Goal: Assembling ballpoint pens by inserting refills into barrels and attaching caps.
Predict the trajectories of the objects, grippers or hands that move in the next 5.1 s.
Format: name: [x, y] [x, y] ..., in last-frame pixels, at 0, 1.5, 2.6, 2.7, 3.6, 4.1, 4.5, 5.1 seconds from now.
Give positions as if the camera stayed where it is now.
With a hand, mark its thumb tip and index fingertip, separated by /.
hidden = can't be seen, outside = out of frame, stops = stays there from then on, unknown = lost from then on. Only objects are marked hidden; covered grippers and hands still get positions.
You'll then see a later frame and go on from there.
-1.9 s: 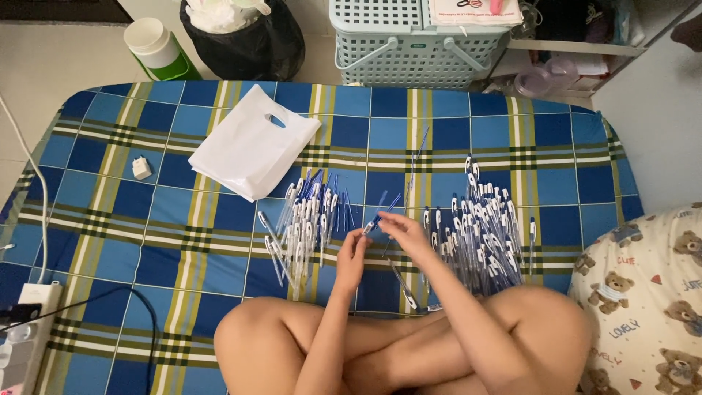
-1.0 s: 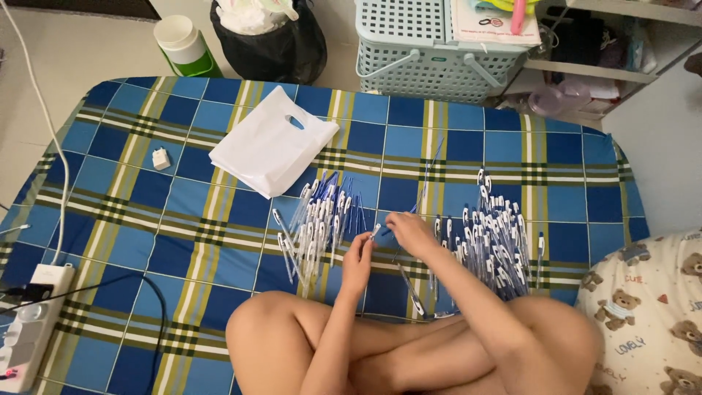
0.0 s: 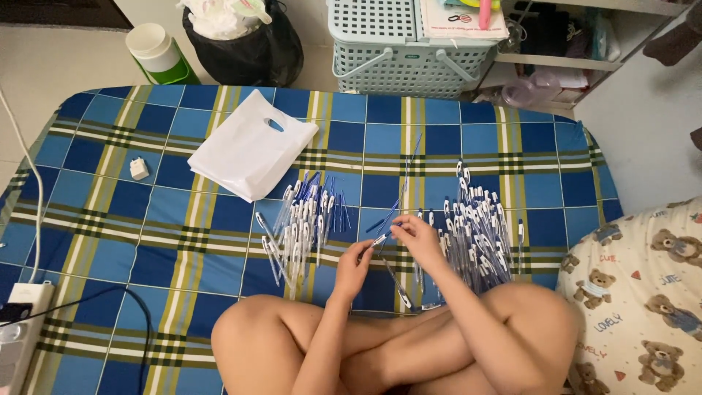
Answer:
clear pen barrel with white clip: [375, 242] [444, 224] hidden hidden hidden hidden hidden hidden
clear pen barrel with white clip: [398, 285] [407, 280] hidden hidden [354, 246] stops
blue pen cap: [389, 234] [444, 210] hidden hidden hidden hidden hidden hidden
thin blue ink refill: hidden [386, 236] [383, 240] [384, 240] [370, 245] [365, 249] stops
left hand: [370, 246]/[374, 240] [404, 282]/[401, 267] [434, 276]/[425, 263] [432, 278]/[424, 267] [357, 249]/[358, 248] [355, 246]/[357, 251] [356, 246]/[359, 249] [354, 245]/[348, 235]
right hand: [391, 228]/[391, 221] [434, 214]/[442, 203] [393, 232]/[396, 232] [393, 230]/[396, 230] [384, 248]/[379, 242] [375, 256]/[371, 252] [376, 256]/[372, 251] [371, 255]/[365, 248]

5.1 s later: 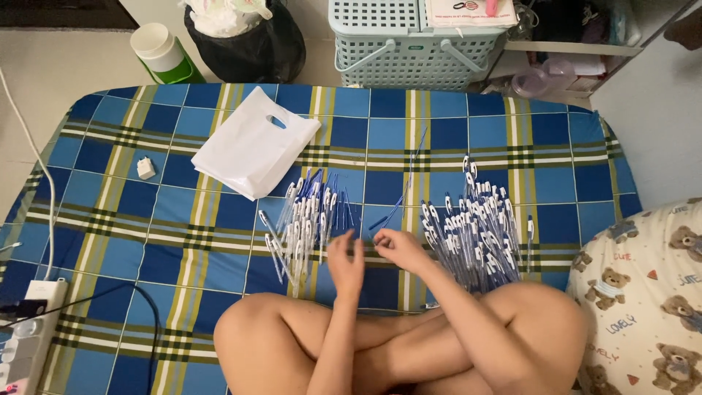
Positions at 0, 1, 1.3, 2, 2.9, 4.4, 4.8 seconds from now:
clear pen barrel with white clip: [360, 242] [367, 236] [369, 235] [363, 236] [368, 237] [379, 241] [378, 242]
blue pen cap: [377, 223] [377, 223] [377, 223] [383, 220] [387, 222] [391, 228] [389, 230]
thin blue ink refill: [370, 242] [384, 223] [384, 220] hidden hidden hidden hidden
left hand: [360, 239]/[354, 230] [359, 253]/[361, 241] [359, 250]/[362, 239] [360, 247]/[362, 239] [359, 247]/[364, 240] [369, 249]/[376, 244] [370, 249]/[375, 244]
right hand: [377, 249]/[371, 243] [390, 219]/[389, 218] [388, 216]/[387, 217] [381, 229]/[376, 223] [392, 217]/[389, 215] [393, 224]/[388, 220] [387, 226]/[390, 228]

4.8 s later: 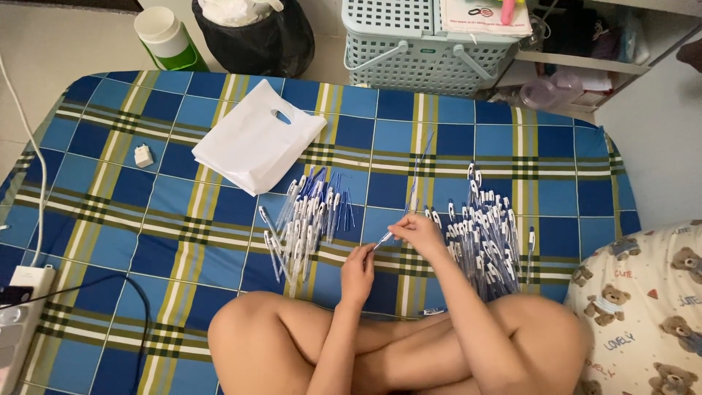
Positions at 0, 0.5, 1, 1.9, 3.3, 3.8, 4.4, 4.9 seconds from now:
clear pen barrel with white clip: [380, 244] [389, 237] [453, 221] hidden hidden hidden hidden hidden
clear pen barrel with white clip: hidden hidden hidden [317, 239] [336, 229] [365, 244] [357, 249] [368, 243]
blue pen cap: [392, 233] [394, 218] [451, 204] hidden hidden hidden hidden hidden
thin blue ink refill: hidden hidden [400, 228] [394, 224] [388, 234] [383, 230] [381, 236] [387, 226]
left hand: [370, 251]/[376, 245] [381, 255]/[383, 246] [323, 252]/[315, 239] [322, 255]/[309, 240] [338, 232]/[336, 238] [374, 249]/[370, 249] [357, 229]/[369, 232] [377, 246]/[374, 238]
right hand: [389, 228]/[392, 230] [390, 226]/[389, 213] [444, 224]/[451, 209] [391, 241]/[396, 235] [385, 231]/[391, 227] [383, 221]/[382, 230] [387, 215]/[383, 225] [401, 205]/[395, 214]

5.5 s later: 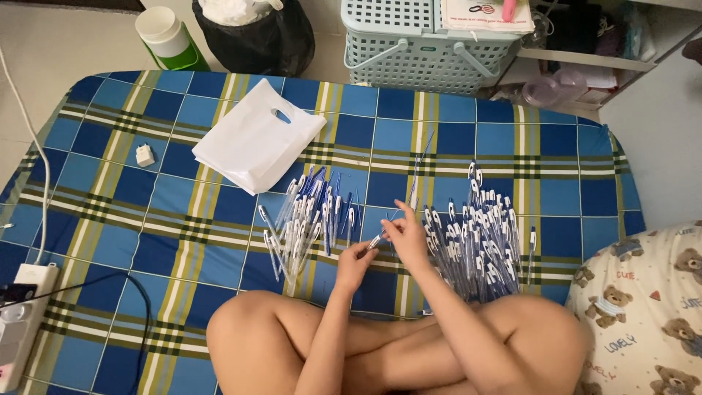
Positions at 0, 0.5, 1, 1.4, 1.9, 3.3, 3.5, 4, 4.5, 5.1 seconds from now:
clear pen barrel with white clip: [371, 246] [346, 236] [341, 239] [341, 240] [350, 233] [376, 243] stops
blue pen cap: hidden hidden [358, 222] [358, 224] [372, 226] [387, 226] [387, 229] stops
left hand: [378, 248]/[377, 241] [354, 234]/[351, 227] [335, 226]/[335, 216] [330, 228]/[337, 217] [351, 234]/[353, 226] [376, 244]/[383, 234] stops
right hand: [383, 219]/[392, 205] [362, 225]/[358, 223] [354, 225]/[356, 219] [356, 229]/[357, 224] [374, 231]/[372, 225] [393, 216]/[392, 214] [390, 217]/[390, 214] [389, 224]/[390, 224] [391, 226]/[393, 227] [385, 233]/[384, 232]

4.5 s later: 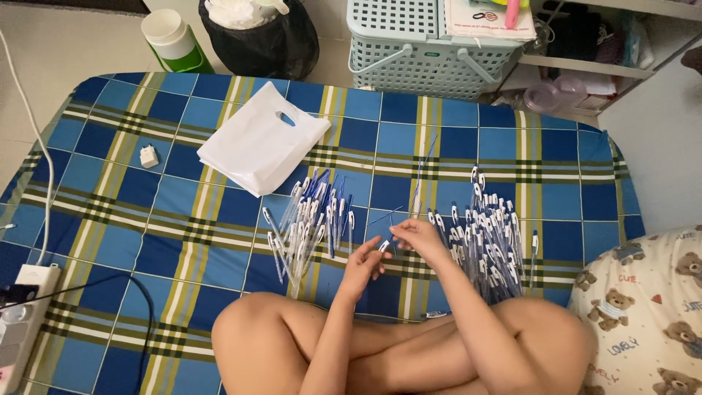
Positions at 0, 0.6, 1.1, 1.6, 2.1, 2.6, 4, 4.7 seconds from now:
clear pen barrel with white clip: [381, 250] [379, 250] [392, 248] [455, 223] hidden hidden hidden hidden
clear pen barrel with white clip: hidden hidden hidden hidden [362, 233] [366, 227] [341, 228] [370, 231]
clear pen barrel with white clip: hidden hidden hidden hidden [388, 232] [404, 246] stops
blue pen cap: [391, 238] [387, 237] [393, 227] [453, 206] hidden hidden hidden hidden
thin blue ink refill: hidden hidden hidden [394, 233] [397, 239] [408, 227] [396, 219] [392, 224]
left hand: [381, 252]/[382, 236] [380, 251]/[381, 235] [384, 248]/[380, 233] [331, 245]/[325, 236] [361, 253]/[358, 243] [367, 245]/[366, 240] [367, 226]/[362, 226] [367, 234]/[371, 231]
right hand: [392, 229]/[394, 230] [386, 237]/[385, 235] [388, 234]/[388, 223] [443, 220]/[450, 210] [391, 244]/[396, 237] [406, 235]/[407, 235] [397, 218]/[401, 214] [396, 218]/[408, 210]

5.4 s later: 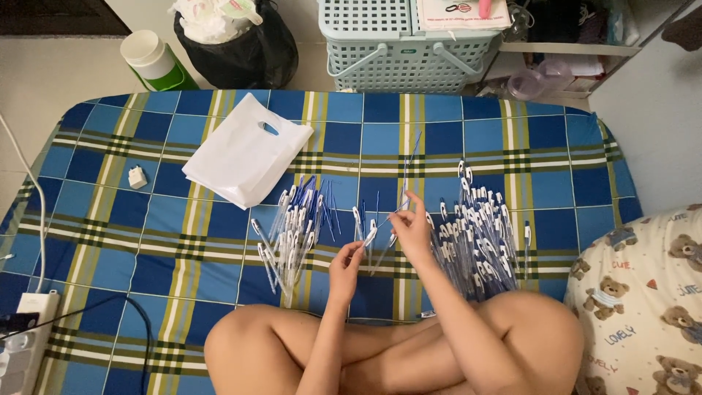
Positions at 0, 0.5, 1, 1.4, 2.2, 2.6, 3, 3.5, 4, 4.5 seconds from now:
clear pen barrel with white clip: [366, 242] [368, 242] [342, 238] [332, 235] [360, 241] stops
blue pen cap: hidden hidden hidden [355, 246] [374, 224] [374, 224] [382, 224] [380, 229] [378, 231] [370, 229]
left hand: [363, 248]/[366, 242] [364, 249]/[366, 243] [340, 244]/[342, 236] [332, 241]/[339, 232] [361, 248]/[358, 241] [361, 249]/[359, 242] [362, 250]/[363, 245] stops
right hand: [392, 215]/[407, 194] [386, 219]/[397, 197] [357, 260]/[353, 255] [357, 250]/[355, 249] [381, 215]/[375, 219] [375, 221]/[378, 214] [389, 214]/[382, 209] [382, 216]/[381, 221] [379, 222]/[378, 218] [365, 236]/[367, 221]

